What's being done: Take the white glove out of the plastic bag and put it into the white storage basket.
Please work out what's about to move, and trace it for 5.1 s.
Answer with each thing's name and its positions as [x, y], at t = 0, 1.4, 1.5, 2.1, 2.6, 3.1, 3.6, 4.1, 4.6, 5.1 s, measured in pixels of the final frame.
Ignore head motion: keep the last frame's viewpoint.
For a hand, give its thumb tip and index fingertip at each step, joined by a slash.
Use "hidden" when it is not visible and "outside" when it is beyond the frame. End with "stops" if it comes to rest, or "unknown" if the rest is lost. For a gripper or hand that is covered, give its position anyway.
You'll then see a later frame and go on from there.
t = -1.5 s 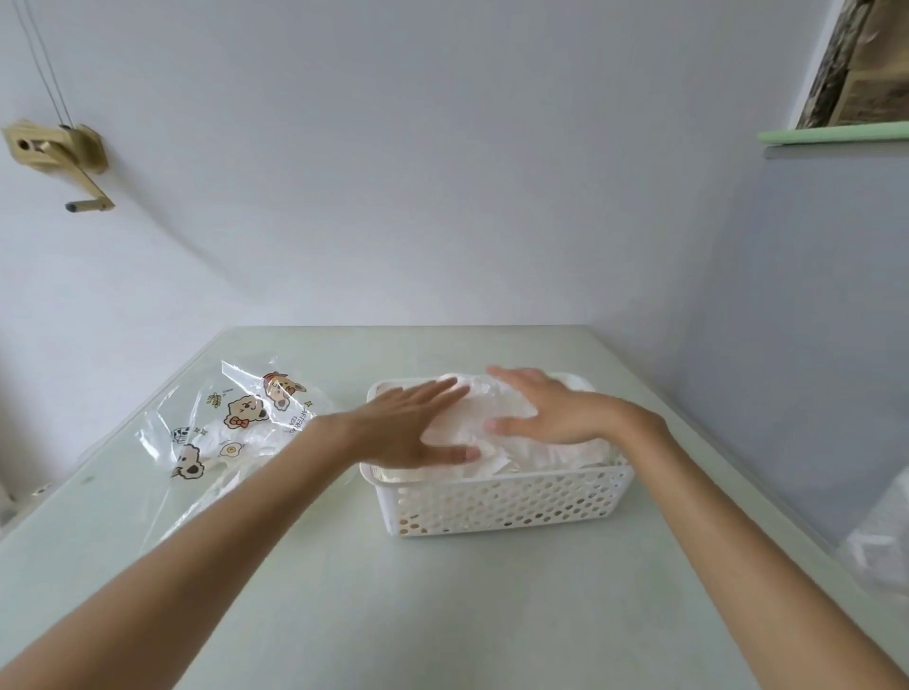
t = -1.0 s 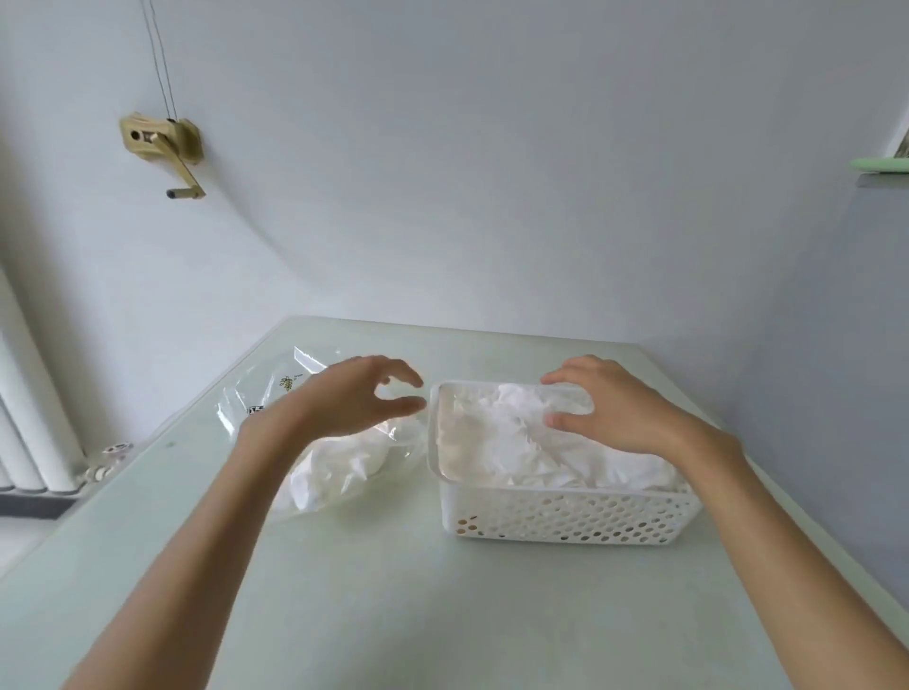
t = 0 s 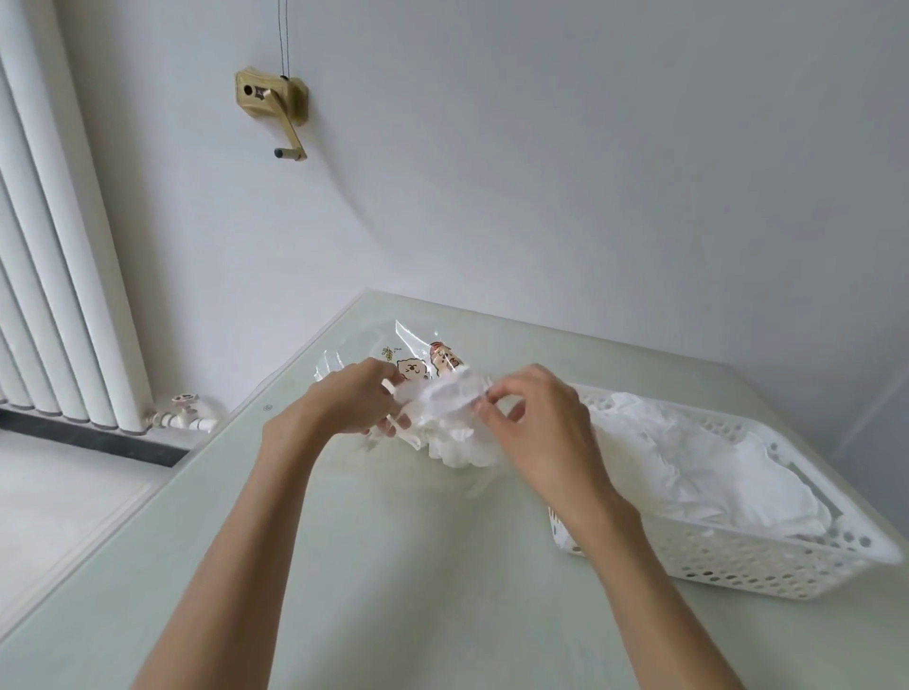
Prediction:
white glove: [443, 403] [688, 431] [681, 434] [689, 445] [757, 414] [743, 379] [675, 453] [708, 462] [696, 453] [686, 459]
left hand: [397, 396]/[409, 403] [618, 341]/[649, 346] [610, 346]/[652, 352] [661, 379]/[647, 388] [719, 334]/[702, 355] [653, 292]/[651, 325] [639, 374]/[615, 360] [650, 495]/[677, 491] [662, 494]/[649, 406] [580, 403]/[583, 355]
right hand: [471, 399]/[477, 414] [680, 513]/[680, 400] [669, 488]/[676, 419] [740, 469]/[722, 435] [823, 363]/[812, 363] [830, 313]/[834, 367] [749, 425]/[773, 460] [746, 426]/[762, 456] [702, 472]/[687, 406] [718, 440]/[710, 408]

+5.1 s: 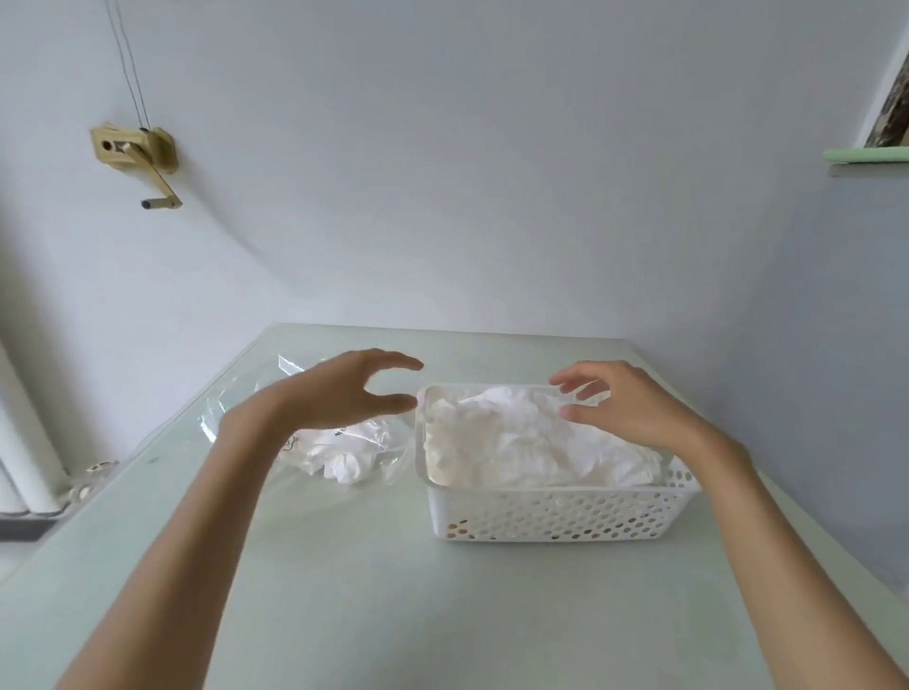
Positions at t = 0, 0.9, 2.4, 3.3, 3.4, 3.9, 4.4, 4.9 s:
white glove: hidden [299, 436] [305, 396] [434, 379] [454, 388] [523, 370] [535, 357] [475, 376]
left hand: [422, 402]/[429, 358] [294, 418]/[286, 425] [317, 359]/[329, 392] [439, 333]/[451, 330] [466, 332]/[476, 337] [536, 371]/[516, 351] [516, 317]/[503, 357] [460, 313]/[451, 333]
right hand: [556, 412]/[547, 385] [351, 451]/[348, 444] [326, 400]/[378, 352] [420, 431]/[455, 318] [463, 381]/[480, 320] [565, 274]/[560, 285] [573, 231]/[568, 244] [550, 293]/[543, 297]

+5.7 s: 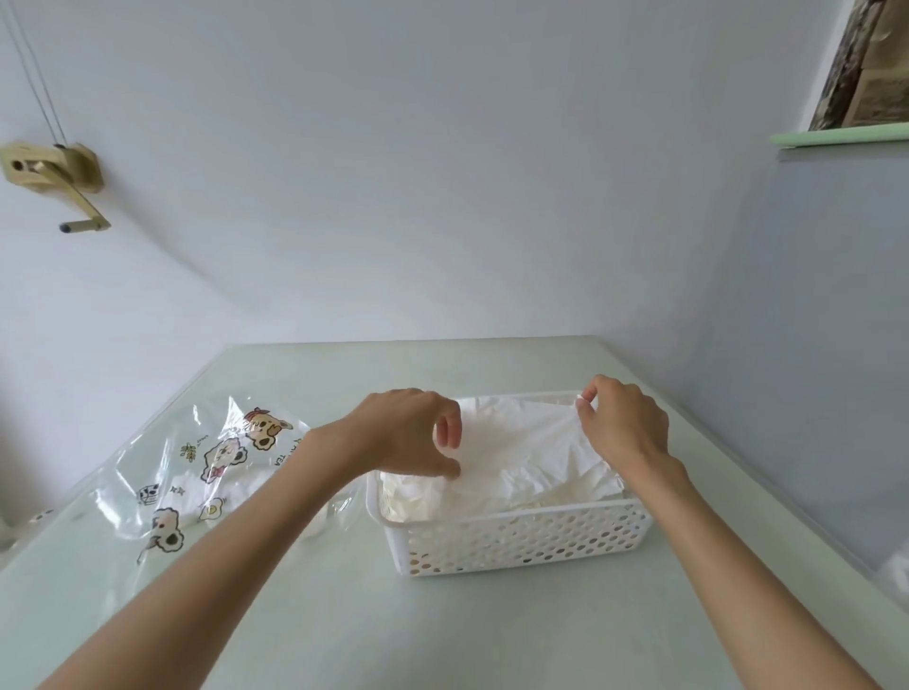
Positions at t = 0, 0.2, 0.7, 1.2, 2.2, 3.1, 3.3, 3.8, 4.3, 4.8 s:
white glove: [518, 448] [496, 450] [495, 454] [478, 461] stops
white glove: hidden hidden hidden hidden [162, 509] [183, 456] [186, 458] [179, 449] [177, 404] [342, 428]
left hand: [463, 461]/[459, 444] [404, 457]/[424, 450] [463, 456]/[463, 420] [263, 517]/[248, 522] [222, 466]/[219, 481] [256, 428]/[272, 446] [230, 440]/[219, 477] [204, 383]/[228, 380] [203, 364]/[218, 354] [379, 384]/[402, 328]
right hand: [590, 389]/[592, 396] [581, 393]/[591, 397] [518, 464]/[522, 421] [299, 495]/[286, 504] [264, 448]/[263, 464] [292, 369]/[284, 375] [265, 465]/[302, 388] [258, 512]/[279, 437] [308, 365]/[291, 410] [406, 391]/[407, 384]

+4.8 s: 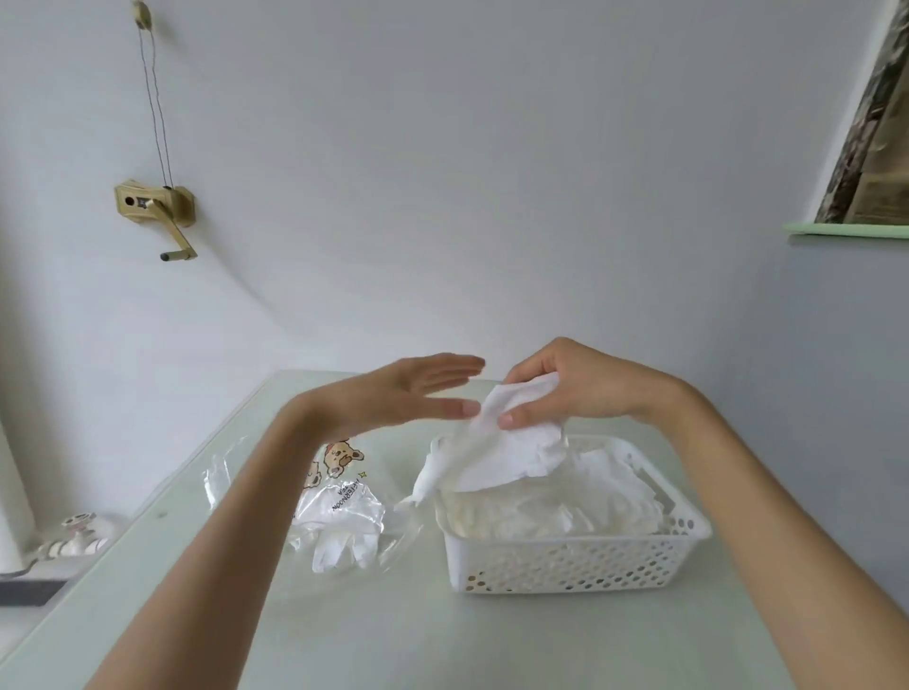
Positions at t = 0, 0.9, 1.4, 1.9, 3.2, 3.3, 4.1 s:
white glove: [497, 441] [554, 359] [558, 459] [565, 473] [510, 494] stops
left hand: [471, 414]/[483, 369] [451, 311]/[452, 338] [542, 419]/[532, 419] [485, 468]/[469, 462] [435, 480]/[425, 424] [358, 527]/[354, 452] [290, 470]/[286, 493]
right hand: [495, 422]/[493, 416] [547, 306]/[530, 327] [619, 437]/[614, 447] [614, 451]/[617, 436] [555, 459]/[546, 434] [492, 463]/[477, 448] [342, 529]/[341, 542]

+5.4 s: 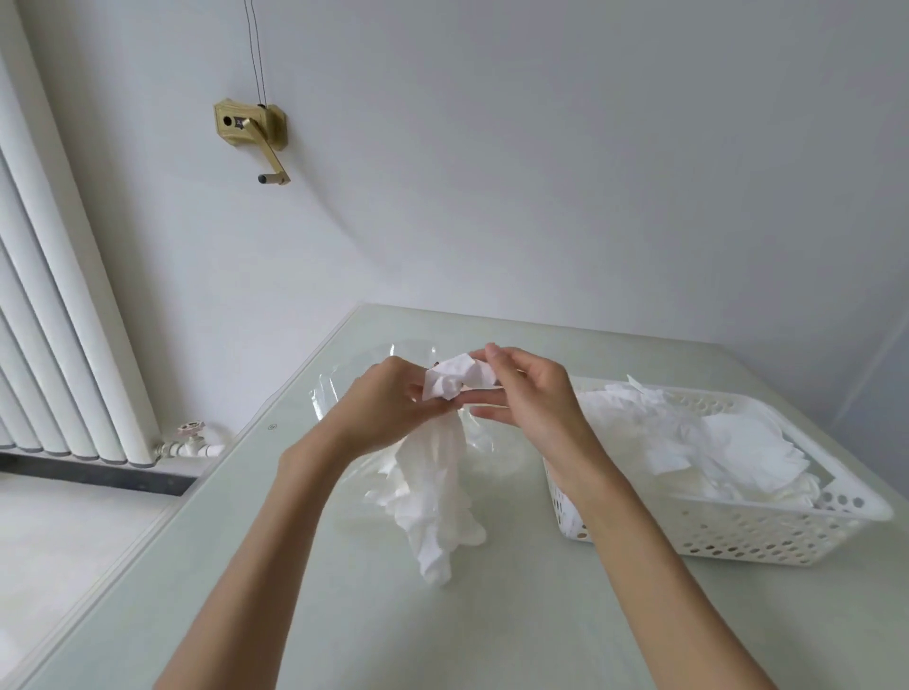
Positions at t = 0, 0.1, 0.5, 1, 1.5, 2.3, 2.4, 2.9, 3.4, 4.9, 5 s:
white glove: [440, 420] [430, 418] [418, 406] [422, 414] [428, 428] [498, 349] [497, 380] [625, 418] [752, 411] [716, 447] [702, 442]
white glove: [440, 505] [436, 511] [434, 493] [451, 488] [439, 491] stops
left hand: [465, 397]/[460, 415] [452, 385]/[455, 408] [440, 352]/[443, 390] [409, 441]/[386, 434] [416, 470]/[398, 424] [419, 462]/[399, 404] [431, 460]/[411, 382] [583, 370]/[583, 388] [642, 398]/[675, 377] [700, 485]/[699, 396] [668, 482]/[659, 387]
right hand: [488, 348]/[467, 362] [500, 357]/[480, 365] [431, 407]/[440, 399] [458, 379]/[461, 388] [472, 372]/[472, 382] [559, 286]/[550, 290] [538, 306]/[529, 314] [608, 418]/[613, 367] [803, 353]/[778, 357] [752, 412]/[757, 400] [751, 414]/[757, 400]

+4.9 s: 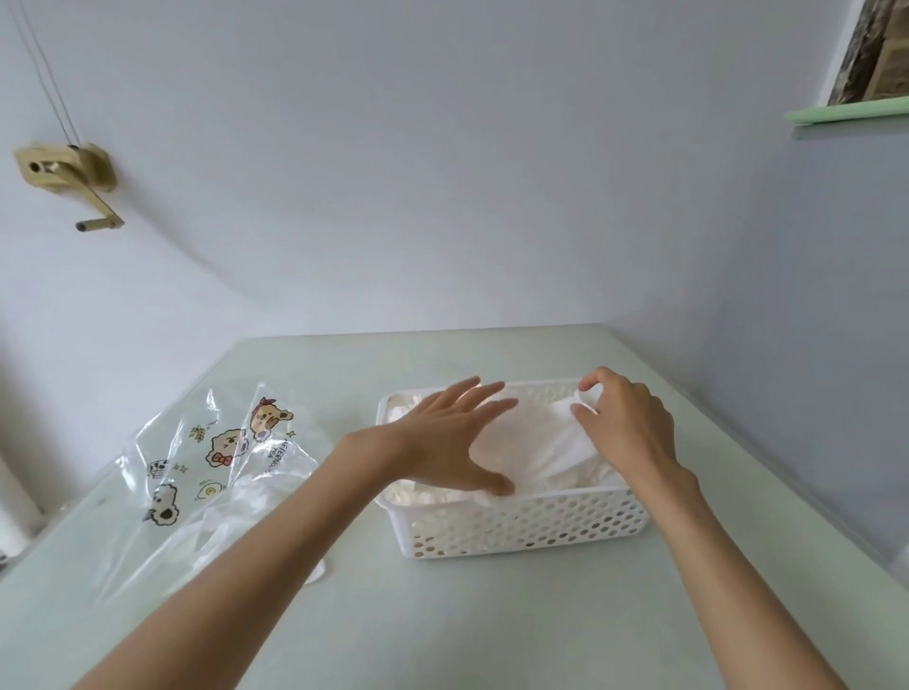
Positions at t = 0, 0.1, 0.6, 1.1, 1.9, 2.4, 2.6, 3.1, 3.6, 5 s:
white glove: [533, 441] [521, 438] [501, 447] [469, 450] stops
white glove: [270, 519] [270, 519] [270, 519] [270, 519] [285, 512] [252, 464] [261, 458] [339, 408] [348, 458] [509, 400]
white glove: [242, 582] [242, 582] [242, 582] [242, 582] [242, 582] [247, 541] [293, 522] [295, 534] stops
left hand: [515, 484]/[520, 392] [489, 486]/[487, 389] [481, 495]/[466, 389] [400, 443]/[397, 384] [220, 469]/[234, 477] [214, 504]/[230, 446] [253, 497]/[239, 453] [242, 482]/[247, 429] [316, 411]/[323, 407] [489, 409]/[472, 412]
right hand: [580, 396]/[585, 383] [580, 398]/[586, 383] [487, 380]/[485, 371] [481, 365]/[459, 362] [280, 524]/[305, 511] [246, 420]/[253, 441] [246, 414]/[245, 435] [333, 359]/[317, 371] [329, 470]/[342, 424] [586, 314]/[579, 335]

